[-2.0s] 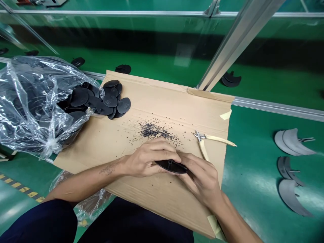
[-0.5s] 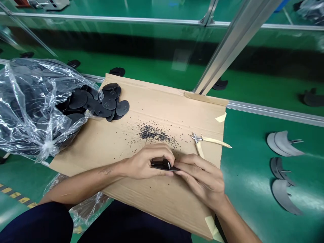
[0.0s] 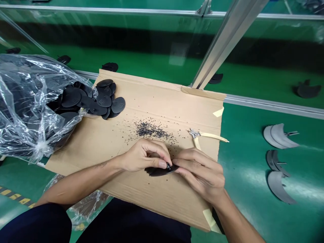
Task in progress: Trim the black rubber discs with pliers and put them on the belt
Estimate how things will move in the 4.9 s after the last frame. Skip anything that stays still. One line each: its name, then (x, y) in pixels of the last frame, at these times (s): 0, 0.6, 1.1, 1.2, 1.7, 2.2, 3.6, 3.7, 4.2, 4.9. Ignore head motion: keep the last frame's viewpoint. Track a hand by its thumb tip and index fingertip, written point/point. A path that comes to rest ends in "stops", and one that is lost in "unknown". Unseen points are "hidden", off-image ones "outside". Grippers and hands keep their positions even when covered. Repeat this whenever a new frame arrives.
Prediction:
yellow-handled cutting pliers: (197, 135) (197, 137) (199, 134) (186, 140) (186, 141) (179, 149) (182, 150) (184, 148) (178, 150) (185, 142)
black disc with curved piece attached: (162, 169) (164, 152) (160, 145) (160, 144) (158, 143) (157, 145) (161, 145) (161, 146) stops
left hand: (170, 166)/(171, 165) (171, 155)/(176, 147) (168, 148)/(171, 140) (168, 150)/(172, 141) (167, 146)/(169, 136) (167, 150)/(166, 142) (163, 146)/(165, 140) (163, 147)/(164, 139) (159, 153)/(161, 142) (163, 151)/(173, 141)
right hand: (175, 165)/(173, 162) (184, 154)/(192, 133) (206, 143)/(205, 129) (192, 148)/(191, 135) (185, 147)/(190, 133) (182, 154)/(181, 140) (182, 158)/(180, 142) (182, 154)/(183, 138) (181, 153)/(181, 141) (186, 145)/(189, 134)

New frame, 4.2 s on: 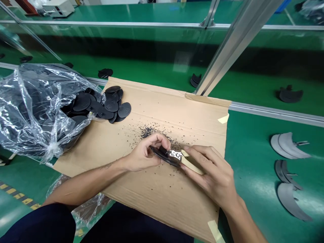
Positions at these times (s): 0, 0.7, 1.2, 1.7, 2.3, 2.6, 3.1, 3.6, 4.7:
yellow-handled cutting pliers: (181, 157) (187, 149) (191, 146) (190, 145) (205, 141) (203, 142) (207, 142) (203, 140) (203, 140)
black disc with curved piece attached: (164, 155) (166, 154) (167, 152) (172, 160) (172, 50) (176, 66) (153, 72) stops
black curved piece with stem: (195, 81) (195, 81) (195, 81) (195, 81) (195, 81) (195, 81) (193, 75) (187, 154) (181, 171)
left hand: (162, 159)/(165, 148) (166, 157)/(176, 148) (167, 155)/(179, 142) (171, 158)/(175, 137) (155, 76)/(162, 72) (164, 77)/(166, 74) (193, 66)/(188, 66) (173, 143)/(176, 134) (187, 152)/(192, 146)
right hand: (184, 160)/(184, 148) (190, 152)/(193, 141) (192, 151)/(197, 140) (195, 152)/(199, 137) (202, 145)/(208, 137) (196, 146)/(205, 140) (199, 150)/(202, 141) (192, 155)/(185, 152) (186, 162)/(188, 171)

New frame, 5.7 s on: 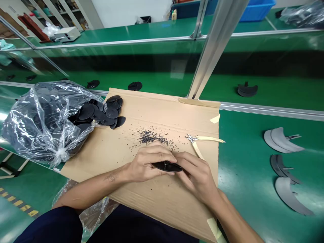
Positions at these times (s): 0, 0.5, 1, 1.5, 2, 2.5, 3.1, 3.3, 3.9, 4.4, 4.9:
yellow-handled cutting pliers: (195, 140) (195, 140) (193, 139) (203, 137) (194, 142) (206, 141) (183, 156) (184, 156) (184, 150) (182, 152) (176, 157)
black curved piece with stem: (169, 167) (166, 169) (163, 157) (163, 150) (165, 157) (167, 161) (163, 154) (164, 154) (163, 156) (160, 151) (159, 157)
black rubber disc: (165, 165) (164, 169) (162, 151) (162, 146) (163, 155) (165, 159) (162, 154) (162, 154) (161, 156) (160, 145) (158, 154)
left hand: (174, 169)/(178, 161) (173, 170)/(175, 164) (162, 143)/(167, 147) (162, 143)/(162, 138) (166, 154)/(171, 142) (168, 159)/(173, 149) (166, 157)/(169, 149) (166, 157)/(169, 150) (166, 157)/(175, 144) (157, 140)/(159, 132) (154, 154)/(153, 146)
right hand: (175, 165)/(168, 164) (173, 165)/(163, 164) (184, 151)/(191, 134) (201, 139)/(197, 146) (199, 146)/(191, 153) (201, 145)/(186, 142) (176, 157)/(178, 145) (175, 158)/(181, 148) (180, 149)/(186, 143) (177, 153)/(180, 144) (172, 157)/(175, 146)

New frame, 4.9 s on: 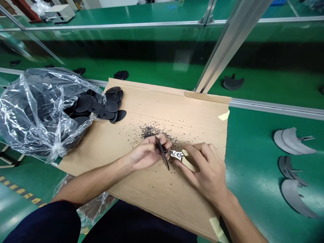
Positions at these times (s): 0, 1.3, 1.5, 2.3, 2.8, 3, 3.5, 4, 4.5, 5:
yellow-handled cutting pliers: (182, 156) (208, 139) (211, 140) (208, 143) (210, 144) (212, 144) (210, 138) stops
black curved piece with stem: (163, 155) (169, 138) (167, 106) (165, 81) (157, 78) stops
black rubber disc: (161, 151) (167, 137) (165, 106) (164, 80) (156, 77) stops
black curved piece with stem: (233, 84) (233, 84) (233, 84) (233, 84) (235, 83) (228, 78) (186, 119) (193, 153) (191, 157) (182, 166)
black rubber disc: hidden hidden hidden hidden hidden hidden hidden (112, 111) (151, 120) (172, 149)
left hand: (160, 153)/(158, 144) (161, 135)/(159, 131) (162, 102)/(161, 102) (174, 72)/(172, 69) (225, 75)/(222, 75) (218, 70)/(215, 72) (171, 108)/(171, 105) (121, 116)/(118, 118) (140, 115)/(138, 115) (168, 145)/(175, 136)
right hand: (178, 156)/(182, 145) (202, 140)/(211, 135) (207, 140)/(213, 135) (199, 145)/(210, 140) (198, 146)/(209, 140) (203, 145)/(208, 140) (194, 148)/(202, 126) (189, 150)/(187, 146) (190, 151)/(191, 151) (183, 156)/(181, 162)

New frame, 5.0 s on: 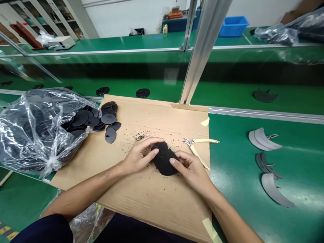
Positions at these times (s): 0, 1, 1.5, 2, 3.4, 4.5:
yellow-handled cutting pliers: (193, 142) (193, 142) (193, 142) (190, 142) (173, 155) (168, 156)
black curved piece with stem: (168, 165) (161, 162) (161, 163) (154, 153) (152, 152) (150, 153)
black rubber disc: (160, 153) (149, 158) (150, 159) (147, 152) (146, 150) (147, 148)
left hand: (157, 149)/(162, 141) (162, 166)/(168, 154) (163, 167)/(167, 161) (160, 157)/(163, 148) (159, 155)/(163, 148) (152, 154)/(151, 147)
right hand: (169, 157)/(170, 164) (168, 164)/(162, 162) (166, 164)/(163, 168) (186, 149)/(191, 136) (172, 159)/(171, 149) (168, 161)/(168, 149)

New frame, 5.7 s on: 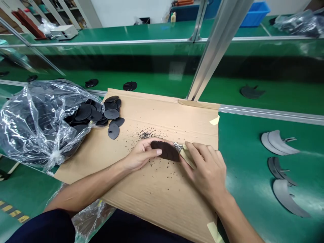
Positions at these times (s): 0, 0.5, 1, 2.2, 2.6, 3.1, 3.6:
yellow-handled cutting pliers: (183, 149) (197, 142) (195, 146) (189, 150) (200, 154) (194, 142) (203, 137)
black curved piece with stem: (167, 151) (155, 130) (162, 91) (155, 91) stops
black rubber disc: (163, 149) (153, 129) (160, 91) (155, 90) stops
black curved piece with stem: (252, 92) (252, 92) (252, 92) (249, 102) (190, 127) (161, 140) (155, 146)
left hand: (163, 150)/(165, 143) (160, 127)/(158, 124) (159, 90)/(161, 88) (249, 102)/(255, 98) (195, 124)/(192, 109) (164, 138)/(159, 129) (160, 144)/(159, 138)
right hand: (182, 150)/(184, 142) (195, 144)/(196, 138) (191, 148)/(197, 143) (186, 158)/(193, 148) (189, 153)/(201, 142) (196, 147)/(199, 139) (200, 143)/(199, 134)

